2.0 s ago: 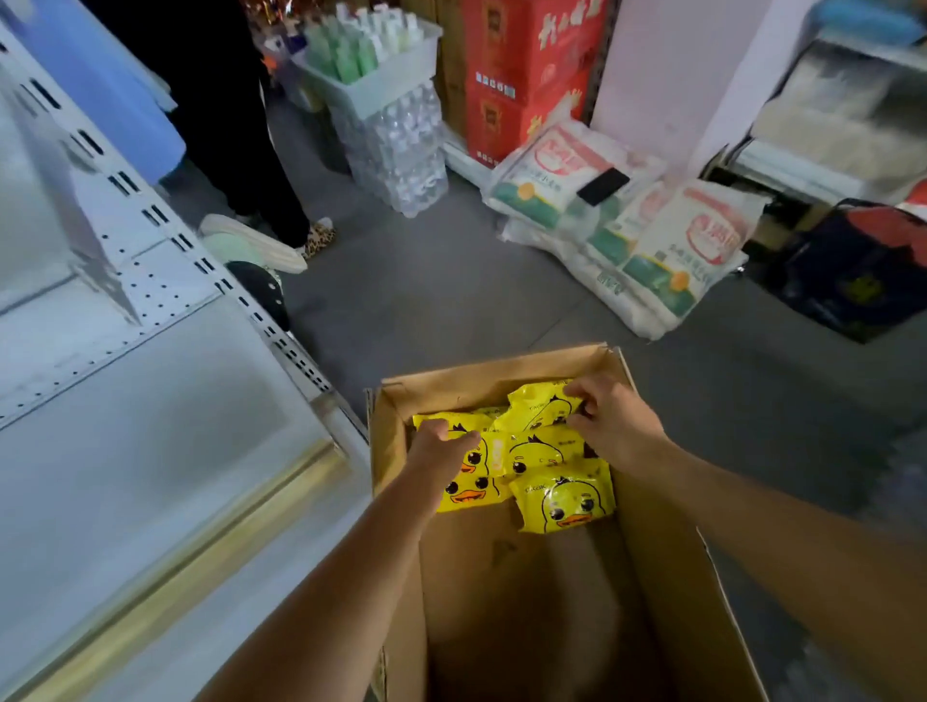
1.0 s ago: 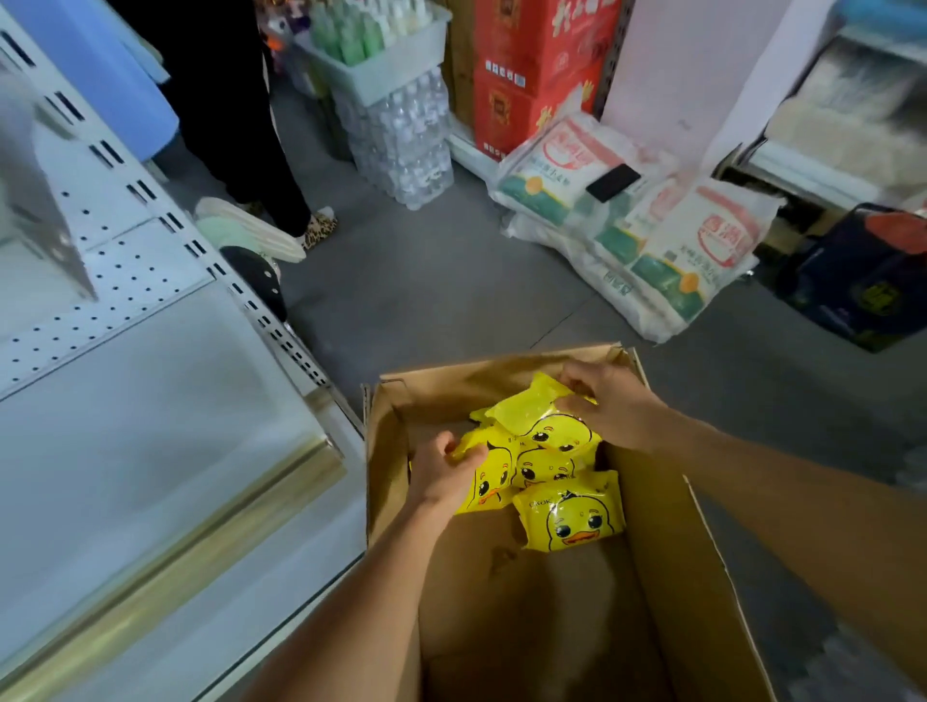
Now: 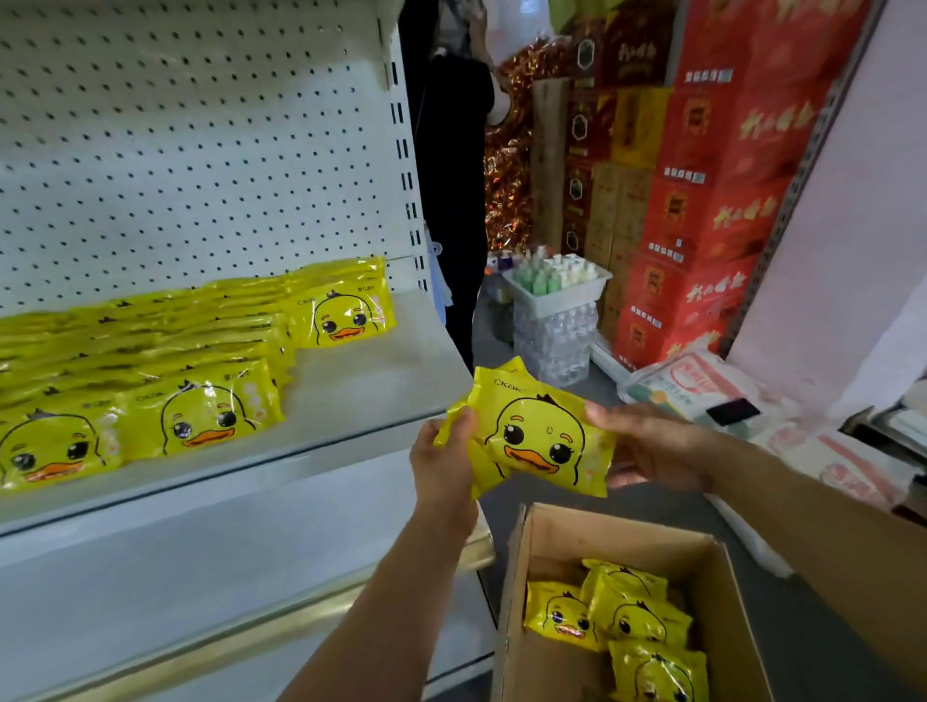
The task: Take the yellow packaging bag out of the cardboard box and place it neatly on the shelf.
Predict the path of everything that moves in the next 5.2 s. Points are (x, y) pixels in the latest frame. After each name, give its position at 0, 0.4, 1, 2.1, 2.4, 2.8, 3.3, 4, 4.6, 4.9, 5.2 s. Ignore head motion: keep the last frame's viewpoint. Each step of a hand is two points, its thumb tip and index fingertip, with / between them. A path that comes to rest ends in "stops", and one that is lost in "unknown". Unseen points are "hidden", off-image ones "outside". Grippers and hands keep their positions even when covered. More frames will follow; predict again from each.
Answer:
yellow duck packet: (478, 427) (362, 378) (193, 287) (286, 291) (319, 300) (350, 339) (340, 341) (341, 333) stops
yellow duck packet: (540, 433) (427, 339) (321, 323) (272, 266) (272, 266) (272, 266) (272, 266) hidden hidden hidden hidden
left hand: (474, 413)/(469, 430) (347, 330)/(342, 345) (166, 279)/(113, 300) (237, 263)/(216, 295) (278, 263)/(274, 300) (320, 319)/(299, 322) (305, 323)/(288, 320) (508, 415)/(511, 414) (587, 600)/(584, 594) (562, 616)/(563, 572) (573, 641)/(559, 577)
right hand: (581, 412)/(567, 436) (473, 362)/(469, 351) (378, 349)/(383, 332) (326, 249)/(329, 275) (363, 276)/(385, 284) (393, 325)/(399, 333) (382, 328)/(382, 329) (533, 388)/(528, 396) (659, 633)/(651, 619) (662, 665)/(650, 626) (659, 658)/(648, 627)

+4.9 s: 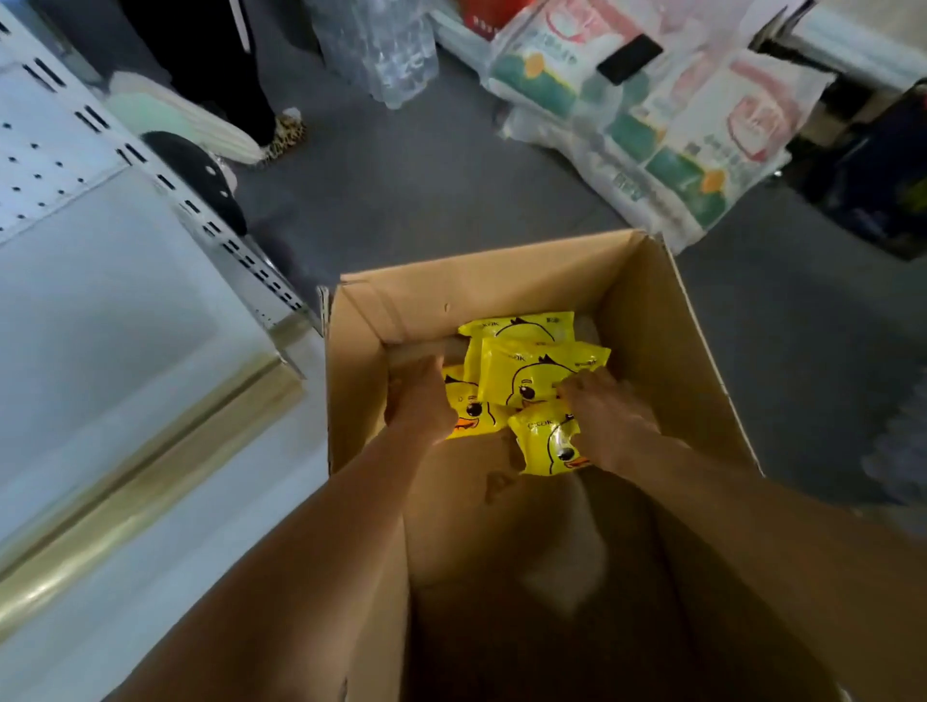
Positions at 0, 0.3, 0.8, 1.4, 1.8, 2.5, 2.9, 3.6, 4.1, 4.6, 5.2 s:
yellow duck packet: (466, 405) (464, 422) (468, 470) (375, 423) outside hidden hidden hidden hidden hidden hidden
yellow duck packet: (553, 437) (557, 440) (574, 474) (502, 630) hidden hidden hidden hidden hidden hidden hidden
left hand: (446, 413)/(437, 356) (466, 435)/(435, 363) (475, 479)/(454, 464) (382, 393)/(388, 344) outside unknown
right hand: (580, 426)/(560, 383) (575, 416)/(558, 383) (567, 464)/(575, 455) (430, 425)/(528, 392) unknown

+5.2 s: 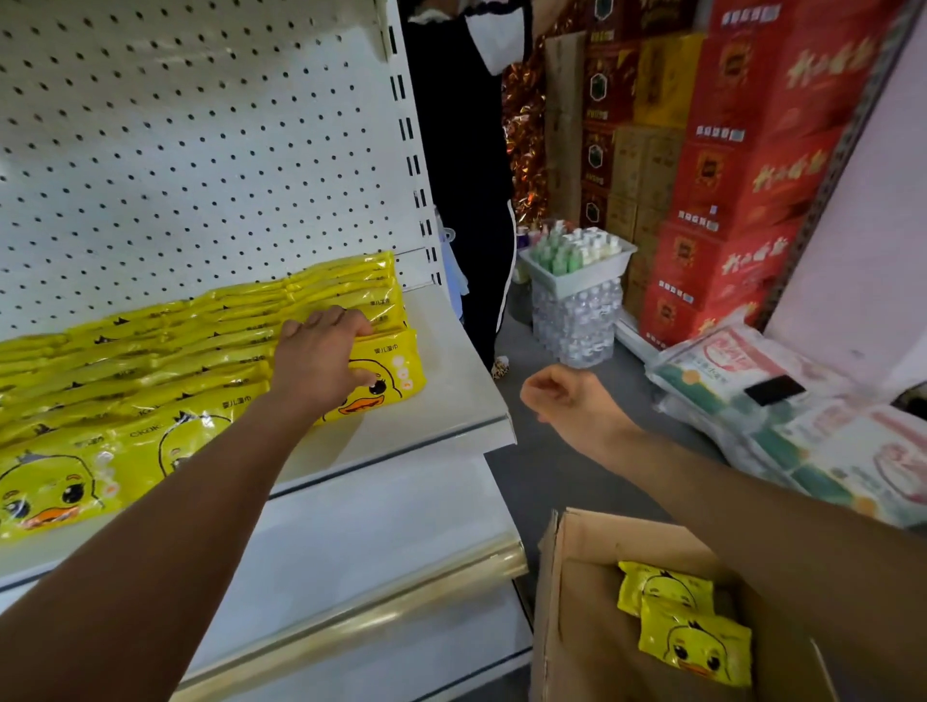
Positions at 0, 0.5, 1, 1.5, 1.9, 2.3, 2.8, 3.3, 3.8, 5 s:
yellow duck packet: (695, 644) (695, 644) (695, 644) (674, 642) (680, 664) (717, 653) (742, 685) (538, 669) (386, 530) (345, 405)
yellow duck packet: (665, 591) (665, 591) (665, 591) (665, 590) (655, 598) (626, 615) (609, 624) (419, 580) (235, 580) (168, 524)
left hand: (375, 378)/(365, 328) (575, 436)/(573, 405) (631, 593)/(623, 583) (668, 585)/(638, 580) (659, 602)/(643, 593) (644, 605)/(633, 598) (639, 592)/(635, 580) (436, 602)/(428, 593) (239, 544)/(235, 543) (49, 518)/(99, 517)
right hand: (522, 392)/(523, 397) (628, 455)/(629, 457) (708, 635)/(714, 610) (704, 644)/(704, 606) (683, 680)/(684, 649) (702, 632)/(696, 630) (696, 640)/(681, 635) (577, 694)/(549, 610) (406, 549)/(418, 483) (298, 417)/(312, 408)

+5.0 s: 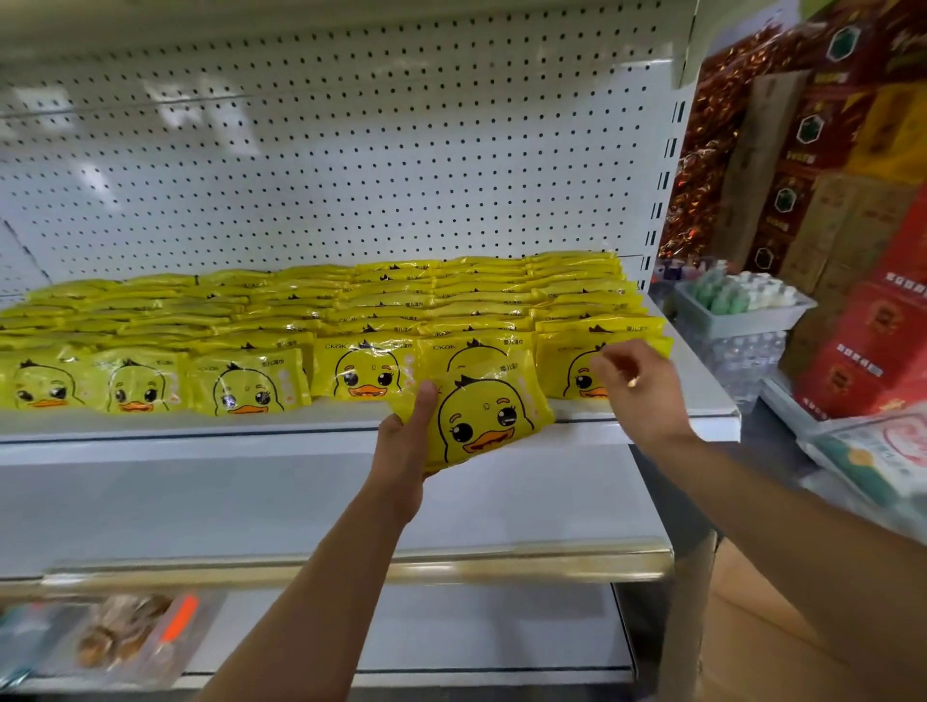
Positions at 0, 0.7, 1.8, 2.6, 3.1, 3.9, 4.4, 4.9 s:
yellow duck packet: (597, 362) (597, 362) (597, 362) (606, 364) (600, 361) (602, 347) (604, 340) (603, 334)
yellow duck packet: (482, 412) (408, 426) (365, 380) (351, 389) stops
left hand: (432, 380)/(452, 392) (335, 389)/(365, 426) (330, 351)/(329, 324) (581, 388)/(573, 298) (568, 411)/(568, 316) (563, 398)/(554, 310) (561, 397)/(547, 318) (540, 384)/(531, 301)
right hand: (593, 359)/(600, 357) (444, 390)/(456, 426) (426, 390)/(445, 370) (636, 390)/(633, 318) (622, 398)/(628, 310) (615, 372)/(622, 289) (614, 361)/(621, 281) (608, 369)/(619, 292)

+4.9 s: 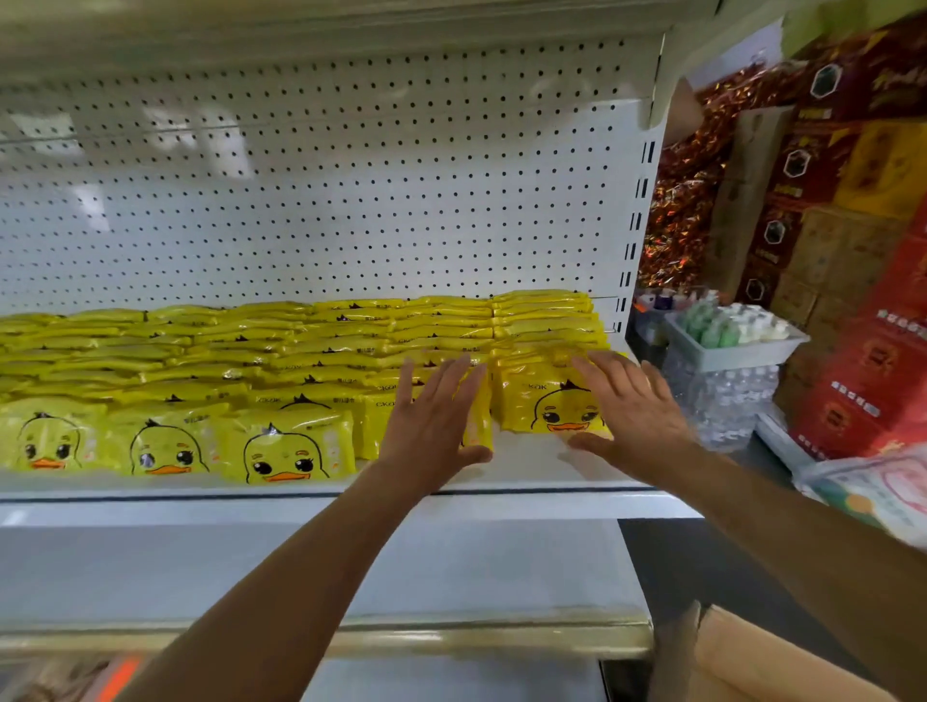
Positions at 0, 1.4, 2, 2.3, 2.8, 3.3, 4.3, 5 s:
yellow duck packet: (284, 449) (284, 449) (284, 449) (284, 449) (284, 449) (284, 449) (284, 449) outside
yellow duck packet: (398, 423) (429, 410) (432, 402) (430, 400) (432, 403) (431, 395) stops
left hand: (489, 452)/(479, 359) (408, 444)/(406, 346) (406, 443)/(407, 360) (408, 435)/(405, 358) (407, 434)/(409, 345) (389, 436)/(393, 389) outside outside
right hand: (565, 437)/(577, 350) (454, 455)/(454, 361) (454, 443)/(453, 354) (455, 440)/(453, 351) (449, 443)/(456, 350) (433, 456)/(446, 428) outside outside

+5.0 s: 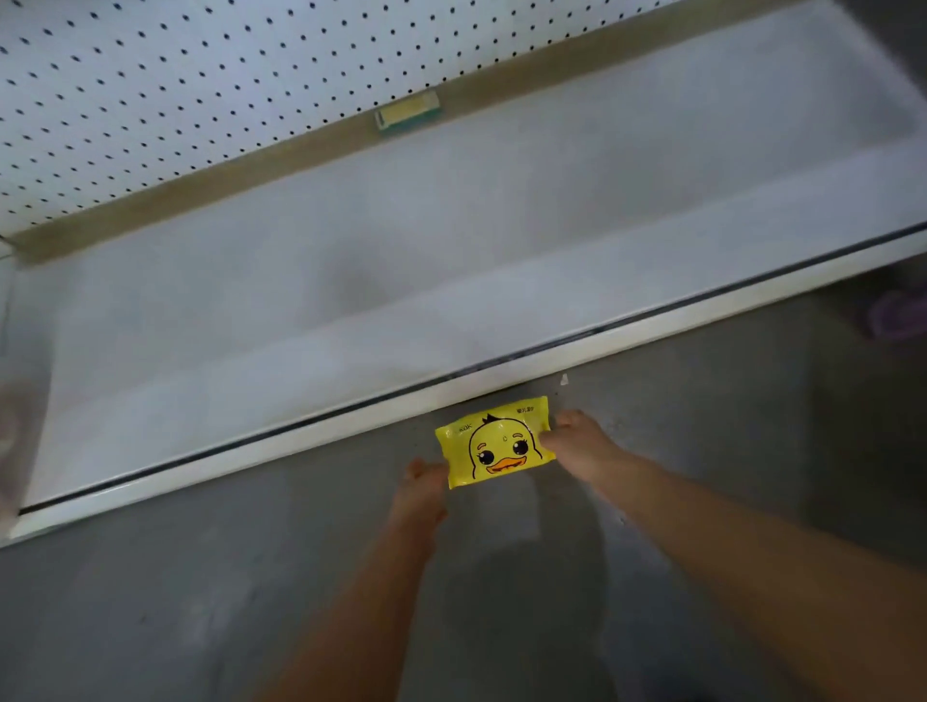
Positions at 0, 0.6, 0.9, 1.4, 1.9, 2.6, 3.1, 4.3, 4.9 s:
yellow duck packet: (495, 441) (522, 500) (625, 614) hidden hidden hidden hidden hidden hidden
left hand: (455, 468)/(431, 459) (478, 487)/(478, 494) (504, 519)/(487, 516) unknown
right hand: (540, 441)/(549, 440) (566, 476)/(557, 479) (614, 488)/(610, 499) unknown

